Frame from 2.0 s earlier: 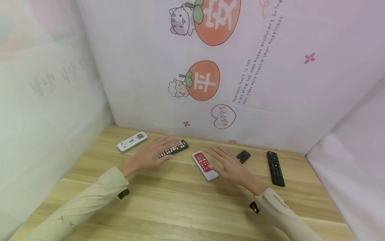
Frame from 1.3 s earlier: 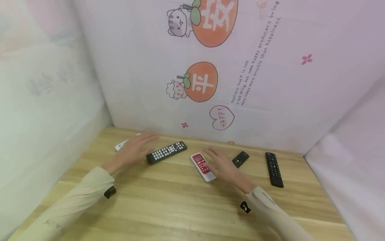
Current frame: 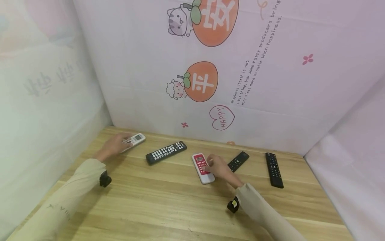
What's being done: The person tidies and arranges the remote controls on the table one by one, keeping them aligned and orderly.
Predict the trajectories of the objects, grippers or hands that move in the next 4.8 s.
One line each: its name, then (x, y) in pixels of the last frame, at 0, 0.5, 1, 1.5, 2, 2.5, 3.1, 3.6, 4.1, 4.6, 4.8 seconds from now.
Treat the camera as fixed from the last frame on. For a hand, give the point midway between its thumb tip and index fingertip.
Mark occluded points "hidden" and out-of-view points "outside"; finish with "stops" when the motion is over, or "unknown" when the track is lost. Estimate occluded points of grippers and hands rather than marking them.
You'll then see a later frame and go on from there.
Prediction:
red and white remote: (203, 168) (202, 169) (201, 171) (200, 172) (201, 172) (200, 172) (199, 179) (196, 188) (193, 196) (190, 204) (190, 207)
right hand: (209, 165) (209, 167) (208, 172) (202, 172) (205, 169) (207, 168) (208, 174) (205, 182) (202, 190) (199, 199) (198, 202)

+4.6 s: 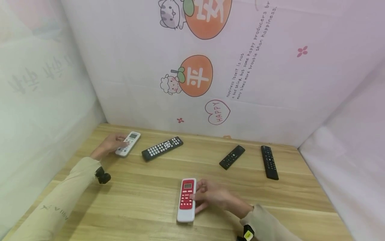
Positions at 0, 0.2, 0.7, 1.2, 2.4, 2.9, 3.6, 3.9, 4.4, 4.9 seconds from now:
slim black remote: (232, 157) (232, 157) (232, 157) (232, 157) (232, 157) (232, 157) (232, 157) (232, 157) (231, 160) (229, 165)
right hand: (196, 194) (195, 197) (196, 201) (197, 203) (210, 175) (226, 162) (237, 154) (236, 155) (234, 160) (231, 160)

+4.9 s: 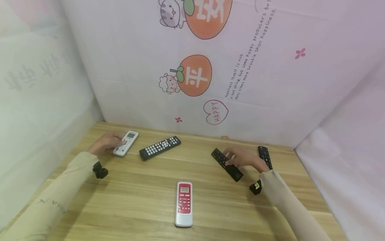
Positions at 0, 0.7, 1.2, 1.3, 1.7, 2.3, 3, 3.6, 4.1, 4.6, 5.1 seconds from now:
slim black remote: (227, 165) (222, 164) (220, 167) (218, 168) (215, 172) (211, 180) (209, 190) (206, 198) (205, 201) stops
right hand: (228, 160) (227, 160) (225, 163) (225, 164) (221, 167) (216, 175) (215, 184) (214, 193) (212, 196) (212, 198) (214, 199)

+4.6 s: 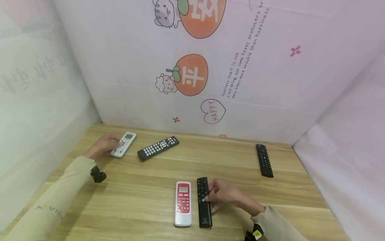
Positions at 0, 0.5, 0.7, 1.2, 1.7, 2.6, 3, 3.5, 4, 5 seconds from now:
right hand: (210, 197) (212, 198) (212, 197) (215, 193) (218, 188) (231, 173) (236, 166) (245, 159) (255, 153) (270, 151)

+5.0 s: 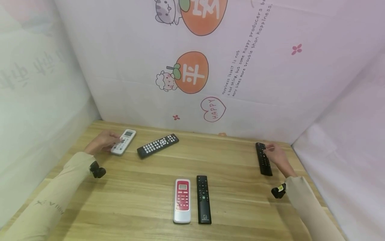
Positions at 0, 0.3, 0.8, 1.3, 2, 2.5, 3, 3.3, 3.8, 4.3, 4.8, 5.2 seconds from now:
wide black remote with dark buttons: (263, 159) (264, 159) (261, 160) (255, 161) (249, 158) (246, 159) (243, 163) (241, 168) (238, 172) (234, 174) (230, 178) (228, 183)
right hand: (270, 149) (269, 152) (269, 154) (264, 155) (257, 151) (254, 152) (250, 155) (247, 158) (243, 162) (239, 165) (235, 168) (232, 174)

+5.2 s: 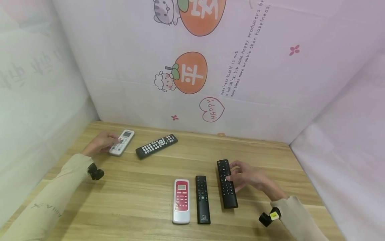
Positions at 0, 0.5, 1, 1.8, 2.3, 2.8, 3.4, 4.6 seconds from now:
wide black remote with dark buttons: (227, 183) (222, 192) (219, 193) stops
right hand: (231, 174) (225, 182) (224, 184) (226, 187) (229, 179) (224, 161) (215, 158) (215, 167)

